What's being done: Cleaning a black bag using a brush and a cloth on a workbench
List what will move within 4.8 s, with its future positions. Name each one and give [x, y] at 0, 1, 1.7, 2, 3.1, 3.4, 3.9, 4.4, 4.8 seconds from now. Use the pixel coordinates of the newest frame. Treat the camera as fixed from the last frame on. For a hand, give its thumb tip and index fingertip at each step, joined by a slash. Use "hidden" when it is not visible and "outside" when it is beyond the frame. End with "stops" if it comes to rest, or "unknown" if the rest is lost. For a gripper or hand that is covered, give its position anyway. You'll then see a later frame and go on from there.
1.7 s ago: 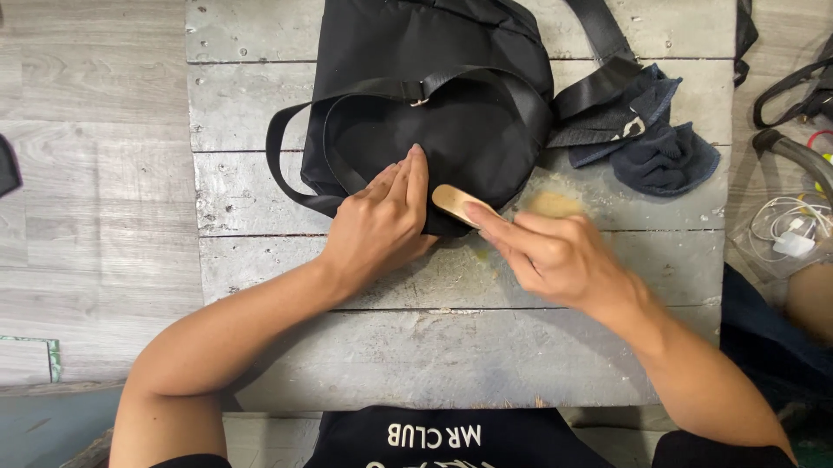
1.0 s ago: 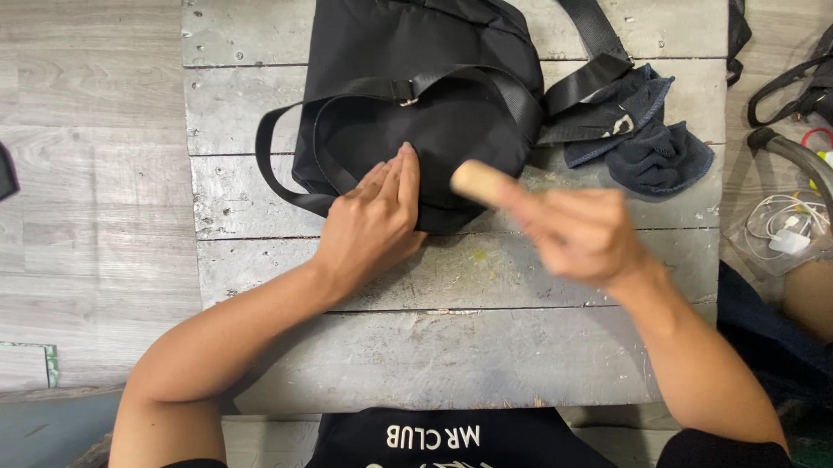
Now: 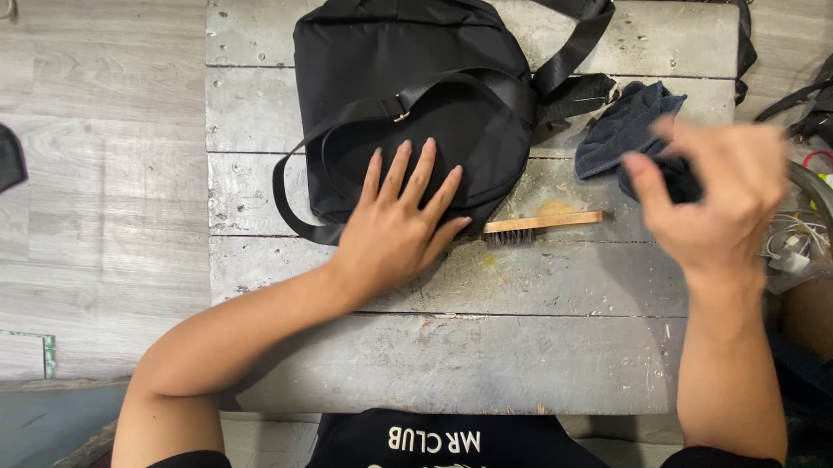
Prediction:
black backpack: [410, 110] [411, 115] [412, 111] [412, 115] [413, 113] [417, 115] [413, 120] [410, 118] [425, 119]
dark blue cloth: [634, 134] [504, 199] [495, 216] [520, 194] [462, 187] [392, 174] [395, 132] [489, 172] [527, 183]
left hand: [465, 219]/[459, 167] [443, 223]/[434, 161] [436, 226]/[432, 156] [416, 239]/[432, 171] [424, 229]/[414, 198] [436, 239]/[449, 218] [442, 238]/[459, 212] [429, 221]/[450, 192] [430, 226]/[450, 190]
right hand: [604, 174]/[655, 134] [493, 231]/[477, 206] [485, 244]/[468, 230] [540, 192]/[516, 165] [474, 168]/[447, 143] [403, 162]/[356, 154] [399, 95]/[357, 94] [518, 173]/[475, 143] [553, 192]/[530, 186]

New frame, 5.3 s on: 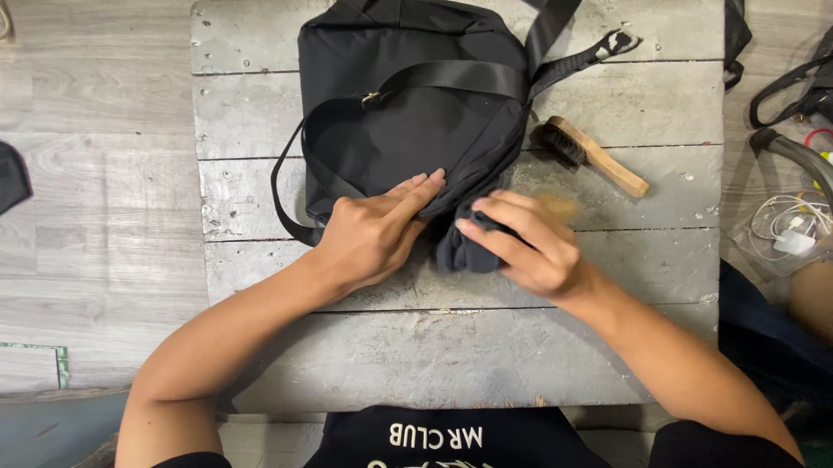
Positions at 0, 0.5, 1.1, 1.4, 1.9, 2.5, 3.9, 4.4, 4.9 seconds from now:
black backpack: [410, 114] [397, 86] [374, 161] [404, 168] [407, 167] [469, 181] [488, 202] stops
wooden brush: [594, 155] [594, 155] [594, 155] [594, 155] [594, 155] [543, 143] [362, 240] [407, 139] [402, 210]
dark blue cloth: [475, 237] [644, 190] [718, 123] [674, 87] [652, 91] stops
left hand: [423, 215]/[444, 178] [349, 199]/[393, 158] [261, 178]/[279, 159] [310, 224]/[292, 283] [433, 225]/[445, 159] [496, 238]/[500, 173] [400, 123]/[388, 130] [398, 121]/[384, 128] [406, 125]/[390, 128]
right hand: [481, 215]/[472, 209] [682, 165]/[676, 132] [741, 79]/[771, 49] [686, 90]/[733, 38] [570, 173]/[617, 141] [570, 169]/[571, 132] [412, 227]/[378, 202] [444, 152]/[428, 121] [457, 205]/[425, 180]

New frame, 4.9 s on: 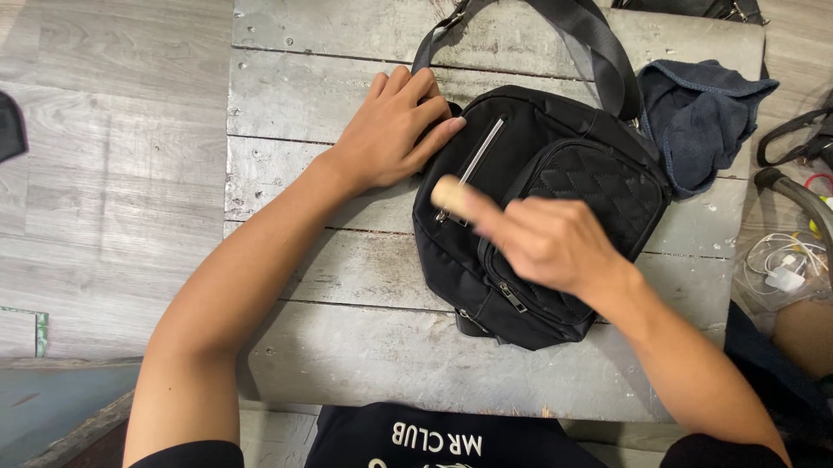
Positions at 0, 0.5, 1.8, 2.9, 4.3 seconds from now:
wooden brush: [475, 211] [493, 188] [469, 273] [446, 275] [476, 224]
left hand: [460, 124]/[437, 125] [462, 124]/[439, 124] [468, 138]/[440, 127] [468, 140]/[437, 125] [466, 132]/[440, 124]
right hand: [498, 210]/[473, 181] [511, 201]/[487, 172] [486, 275]/[464, 254] [468, 270]/[440, 253] [503, 223]/[479, 200]

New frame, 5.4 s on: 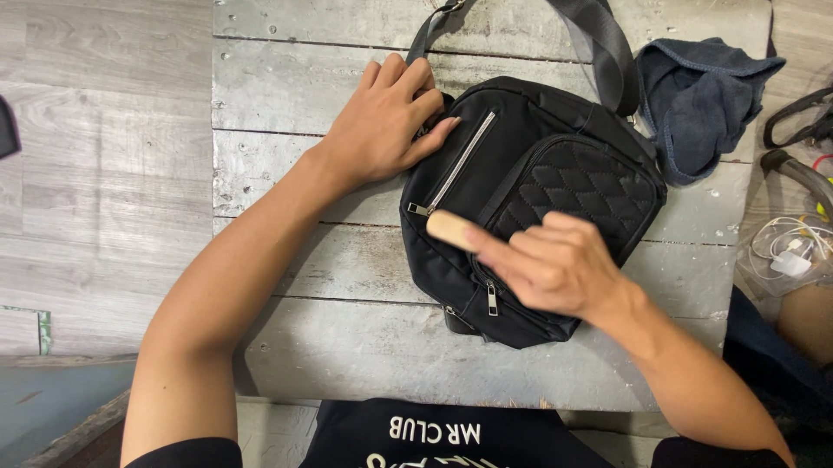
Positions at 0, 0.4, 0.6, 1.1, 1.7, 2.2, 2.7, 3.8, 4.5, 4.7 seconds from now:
black backpack: [528, 208] [527, 207] [529, 207] [527, 207] [525, 208] [506, 188] [498, 179] [499, 179] [498, 174] [492, 174]
wooden brush: [474, 241] [496, 202] [470, 262] [541, 156] [483, 248] [550, 164] [530, 193] [548, 189] [621, 119] [593, 128]
left hand: [457, 123]/[429, 112] [456, 124]/[428, 112] [457, 124]/[429, 112] [457, 125]/[427, 114] [450, 127]/[419, 117] [427, 101]/[393, 93] [420, 88]/[387, 81] [420, 88]/[387, 80] [422, 85]/[389, 80] [422, 82]/[412, 68]
right hand: [496, 234]/[474, 217] [503, 222]/[487, 200] [490, 255]/[487, 252] [541, 181]/[535, 156] [511, 246]/[499, 227] [558, 192]/[545, 166] [540, 213]/[526, 186] [555, 210]/[537, 185] [621, 138]/[648, 100] [597, 152]/[610, 113]

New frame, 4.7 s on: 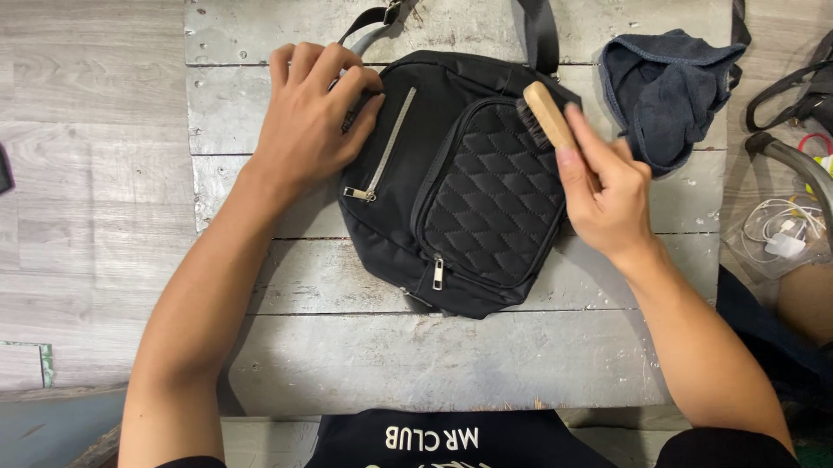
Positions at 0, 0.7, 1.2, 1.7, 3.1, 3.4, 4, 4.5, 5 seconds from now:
black backpack: [461, 182] [440, 189] stops
wooden brush: [557, 130] [463, 251] [481, 207] [498, 147] [495, 233] [479, 273] [602, 126] [485, 225] [472, 267]
left hand: [384, 98]/[373, 85] [421, 150]/[444, 112] stops
right hand: [563, 153]/[572, 114] [479, 254]/[464, 224] [508, 212]/[476, 198] [499, 171]/[478, 151] [515, 235]/[491, 210] [516, 261]/[476, 252] [585, 154]/[563, 127] [515, 231]/[480, 213] [514, 246]/[470, 235]

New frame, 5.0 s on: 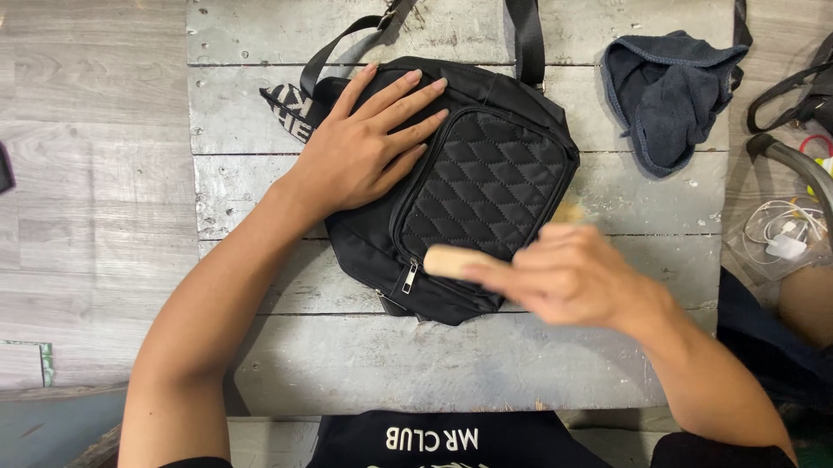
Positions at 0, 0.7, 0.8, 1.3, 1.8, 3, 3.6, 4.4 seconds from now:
black backpack: [445, 187] [446, 191] [445, 191] [448, 189] [446, 186] [399, 160] stops
wooden brush: [475, 266] [439, 248] [457, 222] [562, 140] [520, 175] [442, 285] [516, 185] [481, 230]
left hand: [426, 148]/[449, 111] [426, 154]/[449, 117] [425, 155]/[450, 118] [428, 151]/[452, 113] [426, 148]/[450, 110] [391, 128]/[410, 76] stops
right hand: [517, 246]/[473, 234] [468, 248]/[436, 231] [485, 217]/[456, 196] [567, 164]/[542, 139] [537, 188]/[521, 161] [472, 270]/[442, 262] [531, 203]/[507, 184] [505, 230]/[467, 214]

